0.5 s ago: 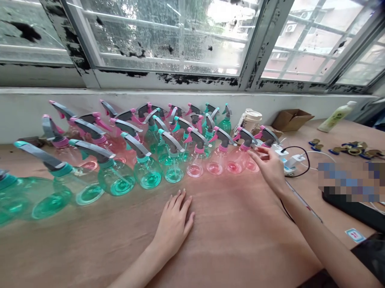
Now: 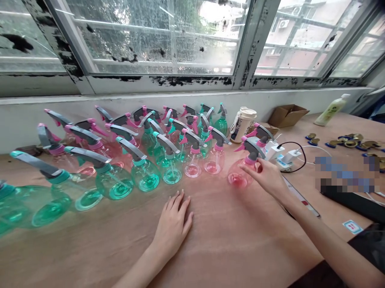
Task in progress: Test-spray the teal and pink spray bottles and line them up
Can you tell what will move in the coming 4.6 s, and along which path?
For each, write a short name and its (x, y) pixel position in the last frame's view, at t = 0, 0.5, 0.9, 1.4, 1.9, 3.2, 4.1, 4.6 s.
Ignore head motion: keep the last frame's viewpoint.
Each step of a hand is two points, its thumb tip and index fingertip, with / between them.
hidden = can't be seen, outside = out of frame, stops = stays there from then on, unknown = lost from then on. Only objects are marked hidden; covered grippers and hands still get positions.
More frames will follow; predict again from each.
pink spray bottle: (243, 167) (227, 212) (207, 208) (198, 193) (198, 192) (201, 193) stops
right hand: (239, 166)/(249, 169) (225, 221)/(219, 180) (207, 196)/(195, 187) (192, 185)/(197, 190) (195, 186)/(191, 185) (194, 185)/(191, 183) (194, 184)/(201, 188) (195, 187)/(190, 181)

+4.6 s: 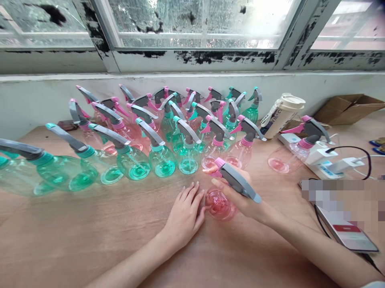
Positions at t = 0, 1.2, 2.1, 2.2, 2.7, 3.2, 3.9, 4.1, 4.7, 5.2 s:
pink spray bottle: (224, 197) (225, 197) (224, 196) (225, 196) (224, 195) (234, 202) (270, 158) (265, 152) stops
right hand: (215, 184)/(210, 176) (217, 182)/(221, 183) (217, 183)/(215, 183) (216, 182)/(213, 179) (213, 184)/(209, 174) (227, 216)/(225, 193) (266, 162)/(277, 151) (263, 154)/(272, 143) (299, 156)/(299, 160) (288, 144)/(296, 144)

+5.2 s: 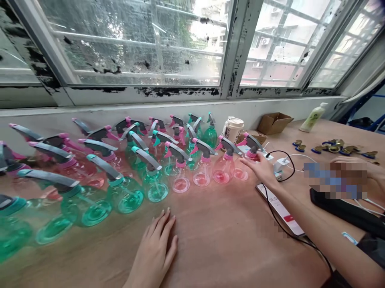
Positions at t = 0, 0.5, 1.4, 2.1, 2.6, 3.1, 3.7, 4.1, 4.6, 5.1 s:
pink spray bottle: (245, 161) (226, 183) (139, 286) (121, 267) (128, 263) (134, 260) (134, 265) (137, 263) (137, 258) (137, 259)
left hand: (174, 236)/(176, 218) (174, 243)/(172, 217) outside/(164, 238) (155, 272)/(151, 238) (152, 261)/(149, 233) (148, 253)/(145, 229) stops

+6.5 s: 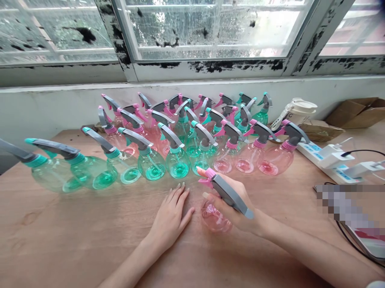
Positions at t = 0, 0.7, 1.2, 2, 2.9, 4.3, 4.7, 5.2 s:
pink spray bottle: (220, 206) (220, 207) (219, 206) (219, 206) (315, 177) hidden hidden hidden
teal spray bottle: (52, 173) (52, 173) (52, 173) (52, 173) (52, 173) (52, 173) (52, 173) outside
left hand: (193, 207)/(190, 191) (193, 208)/(191, 193) (192, 207)/(190, 193) (192, 207)/(190, 192) (192, 205)/(189, 189) (97, 212)/(102, 203) (63, 198)/(34, 192) (80, 187)/(50, 173)
right hand: (206, 198)/(201, 174) (207, 194)/(203, 188) (208, 195)/(201, 179) (207, 198)/(207, 175) (312, 164)/(315, 168) unknown

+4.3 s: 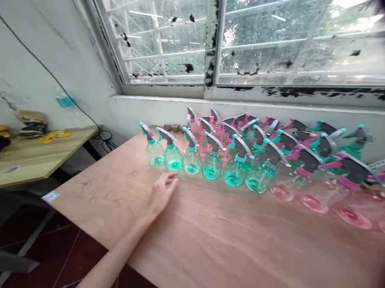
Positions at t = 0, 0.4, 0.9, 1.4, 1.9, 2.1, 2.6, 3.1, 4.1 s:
teal spray bottle: (155, 150) (155, 150) (159, 150) (144, 172) (229, 212) (286, 228) (301, 238) (300, 226) (300, 227)
left hand: (176, 180)/(178, 176) (154, 164)/(142, 154) (162, 160)/(151, 146) (150, 183)/(138, 170) (240, 241)/(230, 199) (302, 266)/(289, 212) (301, 280)/(297, 217) (255, 221)/(258, 204) (254, 218)/(258, 204)

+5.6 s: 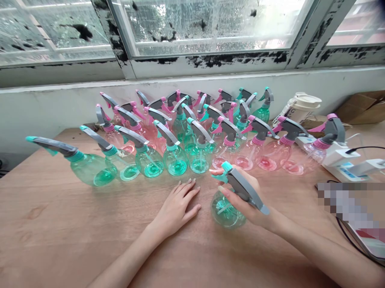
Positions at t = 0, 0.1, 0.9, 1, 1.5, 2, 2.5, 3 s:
teal spray bottle: (231, 202) (231, 202) (230, 225) (230, 225) (229, 225) (233, 211) (231, 204) (231, 205)
right hand: (221, 190)/(216, 177) (221, 189)/(216, 177) (219, 218)/(211, 203) (219, 218)/(210, 202) (220, 216)/(211, 204) (222, 198)/(217, 187) (221, 193)/(215, 177) (221, 190)/(220, 187)

